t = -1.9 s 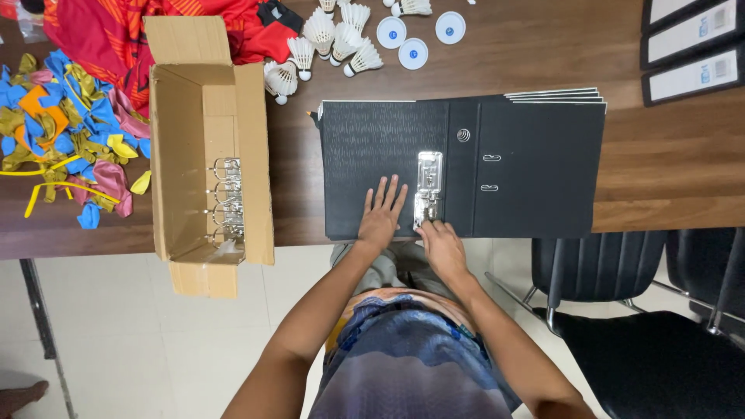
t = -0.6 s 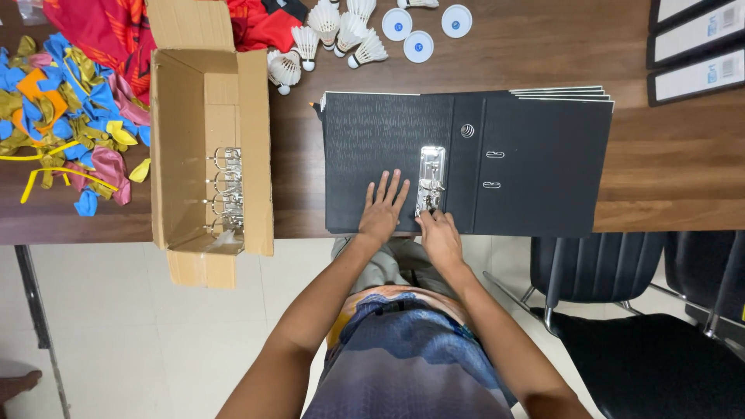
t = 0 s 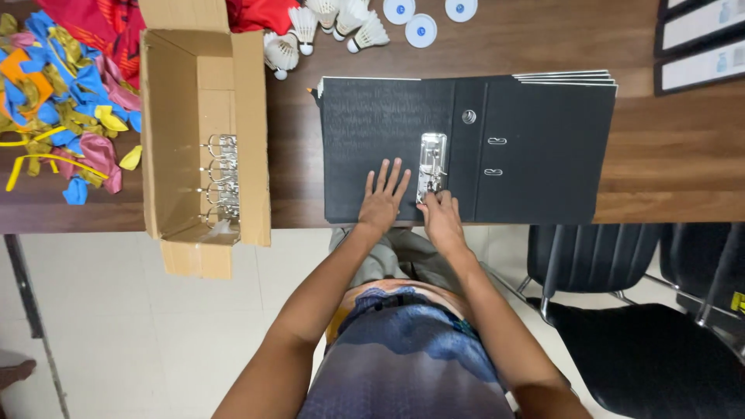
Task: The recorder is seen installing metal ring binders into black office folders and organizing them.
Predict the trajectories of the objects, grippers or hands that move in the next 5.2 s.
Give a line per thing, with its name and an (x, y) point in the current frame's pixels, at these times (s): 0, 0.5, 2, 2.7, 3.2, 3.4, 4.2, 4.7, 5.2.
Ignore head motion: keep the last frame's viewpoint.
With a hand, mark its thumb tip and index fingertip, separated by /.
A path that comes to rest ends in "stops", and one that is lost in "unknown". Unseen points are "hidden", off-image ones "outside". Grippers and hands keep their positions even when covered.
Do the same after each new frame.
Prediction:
black lever arch folder: (467, 151) (470, 153) (480, 158) (480, 157) (482, 156) (482, 155) (479, 154) (478, 156) (470, 167)
metal lever ring mechanism: (431, 183) (433, 186) (438, 195) (437, 191) (438, 189) (438, 192) (437, 185) (442, 158) (439, 165)
left hand: (398, 210)/(410, 171) (397, 210)/(408, 169) (400, 211)/(414, 169) (400, 211)/(414, 168) (399, 212)/(415, 170) (399, 210)/(415, 169) (397, 211)/(412, 170) (396, 212)/(407, 172) (335, 197)/(323, 195)
right hand: (419, 208)/(426, 205) (426, 206)/(434, 207) (423, 220)/(434, 229) (426, 214)/(441, 223) (426, 214)/(440, 224) (427, 215)/(442, 225) (424, 207)/(434, 209) (460, 180)/(472, 166) (597, 218)/(613, 222)

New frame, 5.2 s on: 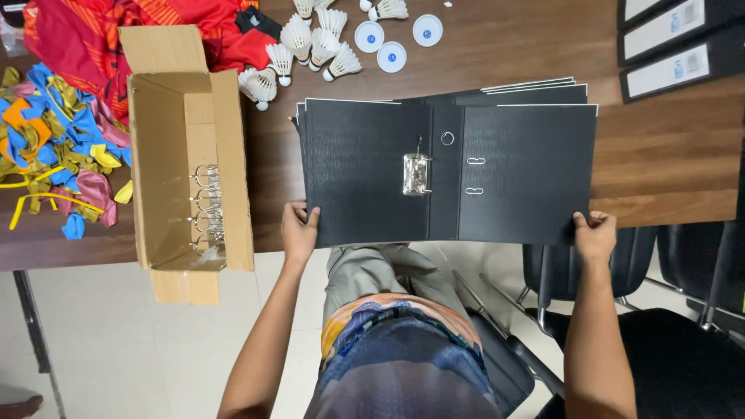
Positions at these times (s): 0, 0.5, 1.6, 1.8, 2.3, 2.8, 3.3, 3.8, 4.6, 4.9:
black lever arch folder: (446, 172) (456, 187) (438, 178) (445, 180) (430, 191) (429, 179) (431, 184) (448, 188) (437, 185) (468, 173)
metal lever ring mechanism: (417, 173) (441, 192) (422, 183) (429, 187) (418, 183) (408, 179) (405, 181) (415, 181) (438, 182) (484, 146)
left hand: (318, 211)/(307, 210) (406, 238)/(389, 232) (425, 246)/(410, 197) (427, 254)/(413, 199) (445, 265)/(428, 204) (331, 203)/(318, 177) (313, 194)/(298, 177) (429, 238)/(424, 199) (394, 227)/(397, 194) (402, 244)/(406, 213)
right hand: (578, 213)/(594, 215) (518, 239)/(531, 213) (463, 263)/(487, 223) (479, 265)/(496, 229) (445, 287)/(450, 241) (510, 262)/(519, 239) (553, 256)/(561, 234) (456, 258)/(470, 213) (416, 289)/(448, 238) (447, 296)/(504, 244)

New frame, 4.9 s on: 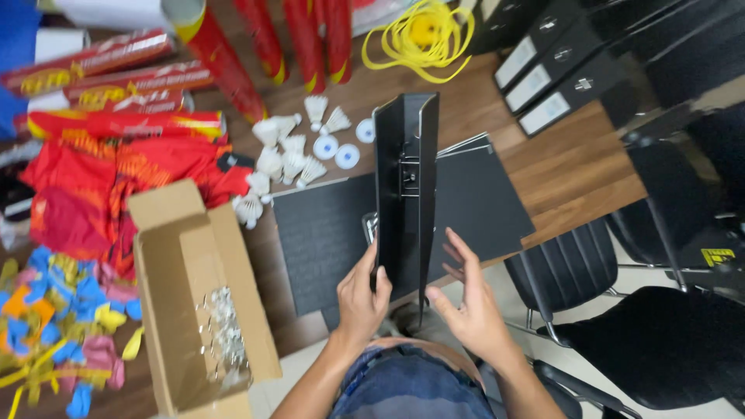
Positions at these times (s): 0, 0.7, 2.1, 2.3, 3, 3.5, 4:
black lever arch folder: (406, 198) (577, 194) (593, 111) (591, 113) (596, 109) (599, 125) (601, 111)
metal lever ring mechanism: (409, 177) hidden (563, 130) (560, 130) (562, 123) (565, 138) (570, 127)
left hand: (382, 268)/(375, 241) (528, 199)/(497, 133) (599, 137)/(578, 97) (599, 136)/(570, 97) (601, 128)/(564, 101) (600, 143)/(579, 112) (609, 133)/(582, 95)
right hand: (427, 288)/(450, 234) (648, 243)/(645, 227) (609, 117)/(631, 97) (608, 120)/(629, 100) (613, 123)/(636, 106) (632, 106)/(639, 86) (631, 108)/(645, 87)

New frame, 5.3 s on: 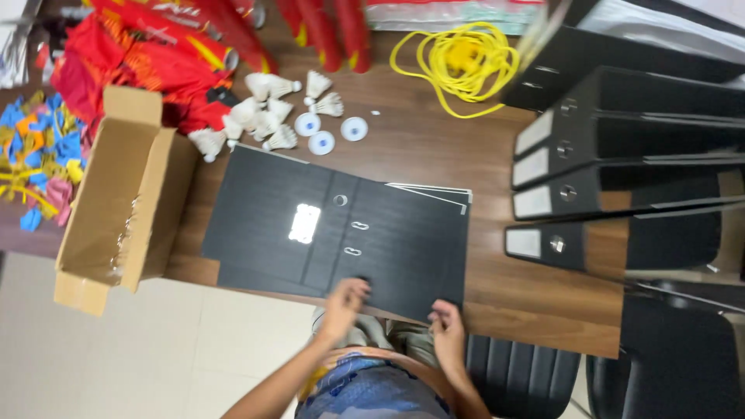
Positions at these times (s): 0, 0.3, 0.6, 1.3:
black lever arch folder: (334, 233) (311, 222) (297, 209) (283, 212)
left hand: (356, 290)/(362, 285) (219, 249)/(205, 236) (218, 225)/(204, 214) (221, 218)/(222, 214)
right hand: (437, 316)/(438, 303) (421, 296)/(441, 284) (421, 280)/(452, 277) (431, 263)/(462, 277)

